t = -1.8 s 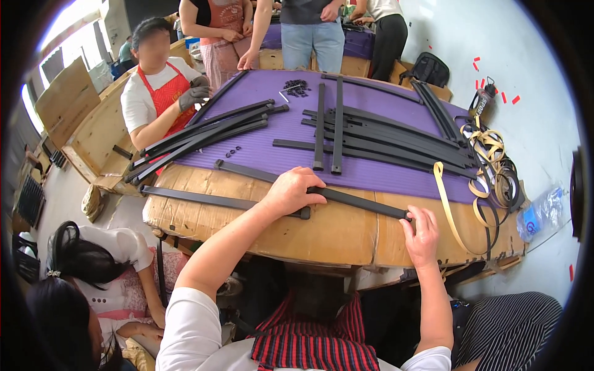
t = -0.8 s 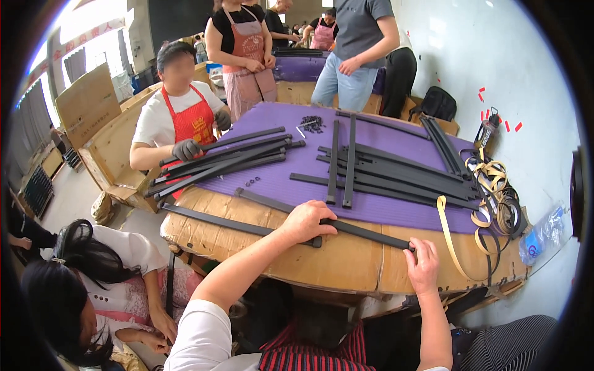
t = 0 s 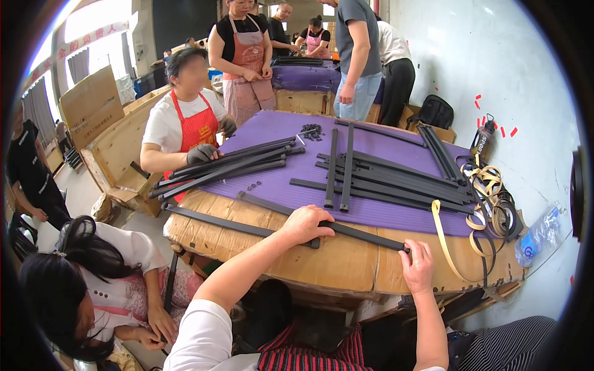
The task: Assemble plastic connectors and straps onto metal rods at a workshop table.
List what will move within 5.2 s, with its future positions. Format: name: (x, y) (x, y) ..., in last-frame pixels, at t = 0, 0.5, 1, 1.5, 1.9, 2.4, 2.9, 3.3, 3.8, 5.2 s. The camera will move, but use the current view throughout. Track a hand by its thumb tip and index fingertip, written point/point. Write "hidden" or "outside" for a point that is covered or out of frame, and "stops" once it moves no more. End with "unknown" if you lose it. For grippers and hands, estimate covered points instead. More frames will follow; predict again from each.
black metal rod with end caps: (324, 223) (324, 222) (324, 222) (324, 223) (327, 221) (323, 219) (274, 212) stops
left hand: (332, 234)/(330, 220) (331, 223)/(331, 213) (320, 216)/(325, 219) (316, 214)/(328, 212) (329, 216)/(335, 213) (332, 231)/(337, 222) (276, 222)/(283, 213) (277, 217)/(279, 208) (337, 255)/(336, 251) (340, 256)/(342, 252)

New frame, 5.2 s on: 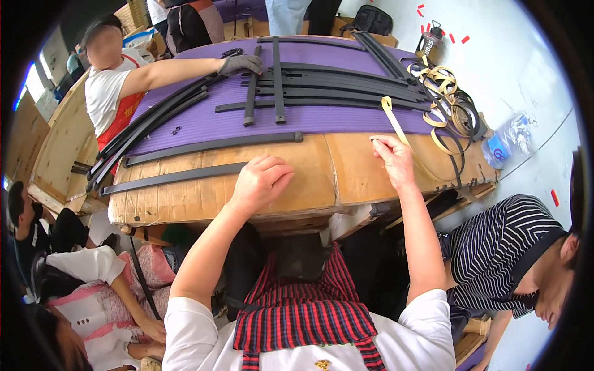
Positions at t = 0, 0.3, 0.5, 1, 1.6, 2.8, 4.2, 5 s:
black metal rod with end hole: (278, 77) (278, 77) (278, 77) (278, 77) (278, 77) (278, 77) (270, 71) (327, 197)
left hand: (289, 175)/(290, 170) (285, 176)/(285, 172) (286, 177)/(286, 173) (285, 176)/(284, 173) (286, 177)/(286, 174) (286, 179)/(286, 175) (262, 101)/(259, 98) (202, 184)/(199, 169)
right hand: (374, 143)/(372, 139) (372, 143)/(371, 142) (377, 146)/(382, 155) (401, 156)/(397, 160) (445, 186)/(438, 193) (462, 183)/(464, 177) (465, 147)/(465, 144) (355, 201)/(350, 181)

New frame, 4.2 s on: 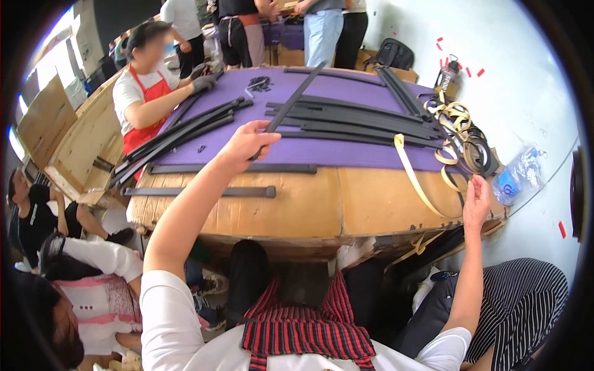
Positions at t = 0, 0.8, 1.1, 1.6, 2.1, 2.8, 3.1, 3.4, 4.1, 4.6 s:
black metal rod with end caps: (195, 191) (195, 191) (199, 190) (220, 176) stops
black metal rod with end hole: (288, 106) (335, 227) (334, 236) (314, 219) (289, 196) (288, 198) (268, 195) (254, 193) (255, 201) (255, 216)
left hand: (279, 133)/(277, 130) (218, 204)/(216, 190) (203, 198)/(207, 183) (260, 198)/(261, 182) (283, 207)/(284, 194) (270, 206)/(270, 192) (289, 202)/(289, 187) (291, 200)/(287, 188) (302, 206)/(299, 191) (296, 216)/(301, 198)
right hand: (471, 183)/(472, 180) (358, 234)/(354, 215) (348, 247)/(351, 225) (319, 230)/(320, 212) (303, 204)/(303, 190) (360, 203)/(367, 191) (331, 199)/(340, 189) (323, 192)/(329, 184) (276, 100)/(275, 98) (256, 98)/(261, 94)

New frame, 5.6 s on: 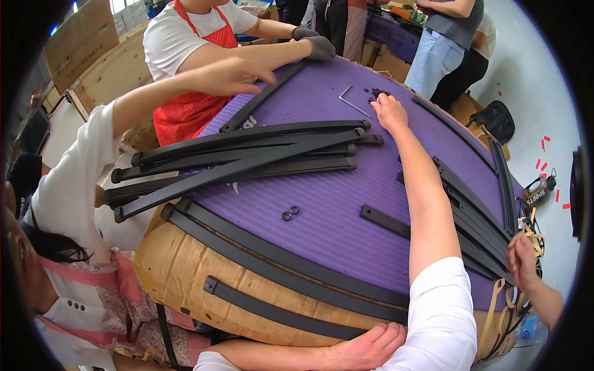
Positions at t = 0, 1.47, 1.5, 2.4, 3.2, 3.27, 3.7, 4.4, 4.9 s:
black metal rod with end hole: (329, 329) (333, 314) (336, 314) (361, 316) (365, 319) (366, 319) (369, 321) (364, 314) (353, 302)
handful of small black rings: (381, 96) (467, 182) (480, 203) (478, 332) (476, 341) stops
left hand: (385, 351)/(398, 328) (391, 336)/(401, 326) (389, 334)/(398, 323) (390, 328)/(399, 318) (388, 326)/(396, 318) (388, 326)/(396, 318) (426, 336)/(437, 328) (431, 329)/(439, 322) (432, 331)/(436, 326)
right hand: (371, 102)/(380, 105) (444, 145)/(445, 169) (450, 160)/(450, 187) (465, 297)/(469, 305) (475, 296)/(466, 298) (479, 295)/(468, 297) (479, 302)/(478, 300) (459, 314)/(458, 311) (473, 316)/(471, 312)

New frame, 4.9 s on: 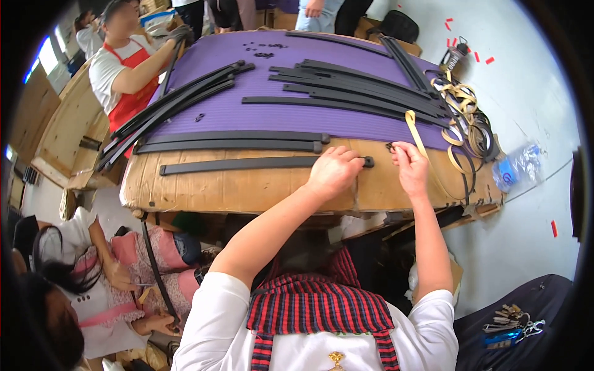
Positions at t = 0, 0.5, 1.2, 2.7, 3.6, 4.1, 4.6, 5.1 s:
right hand: (397, 148)/(393, 145) (392, 149)/(390, 145) (388, 153)/(387, 146) (371, 156)/(369, 151) stops

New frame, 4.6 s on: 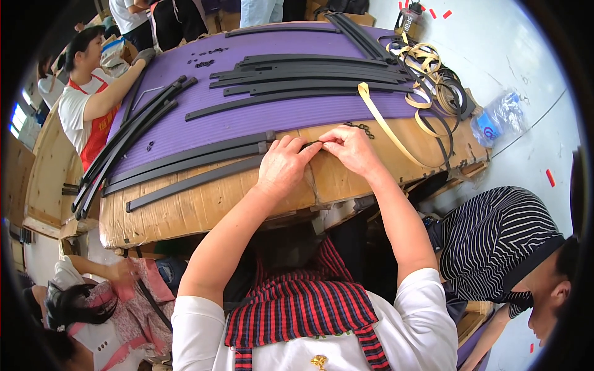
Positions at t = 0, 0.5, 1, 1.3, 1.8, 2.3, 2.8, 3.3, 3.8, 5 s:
black metal rod with end hole: (223, 171) (222, 171) (230, 171) (228, 168) (231, 169) stops
black strap with yellow backing: hidden hidden hidden hidden (408, 193) (408, 193) (408, 193) (427, 206) (432, 206) (406, 201)
left hand: (302, 159)/(316, 145) (307, 138)/(310, 135) (315, 150)/(316, 143) (315, 152)/(316, 145) (314, 151)/(315, 146) (314, 152)/(315, 147) (312, 149)/(313, 143) (313, 148)/(313, 142) (314, 149)/(314, 143) (382, 196)/(375, 178)
right hand: (327, 145)/(323, 140) (325, 145)/(321, 139) (322, 143)/(319, 139) (353, 107)/(352, 106) (429, 105)/(428, 106) (380, 98)/(385, 104) (454, 175)/(450, 174) (434, 172)/(427, 177) (444, 183)/(440, 183) (404, 186)/(399, 183)

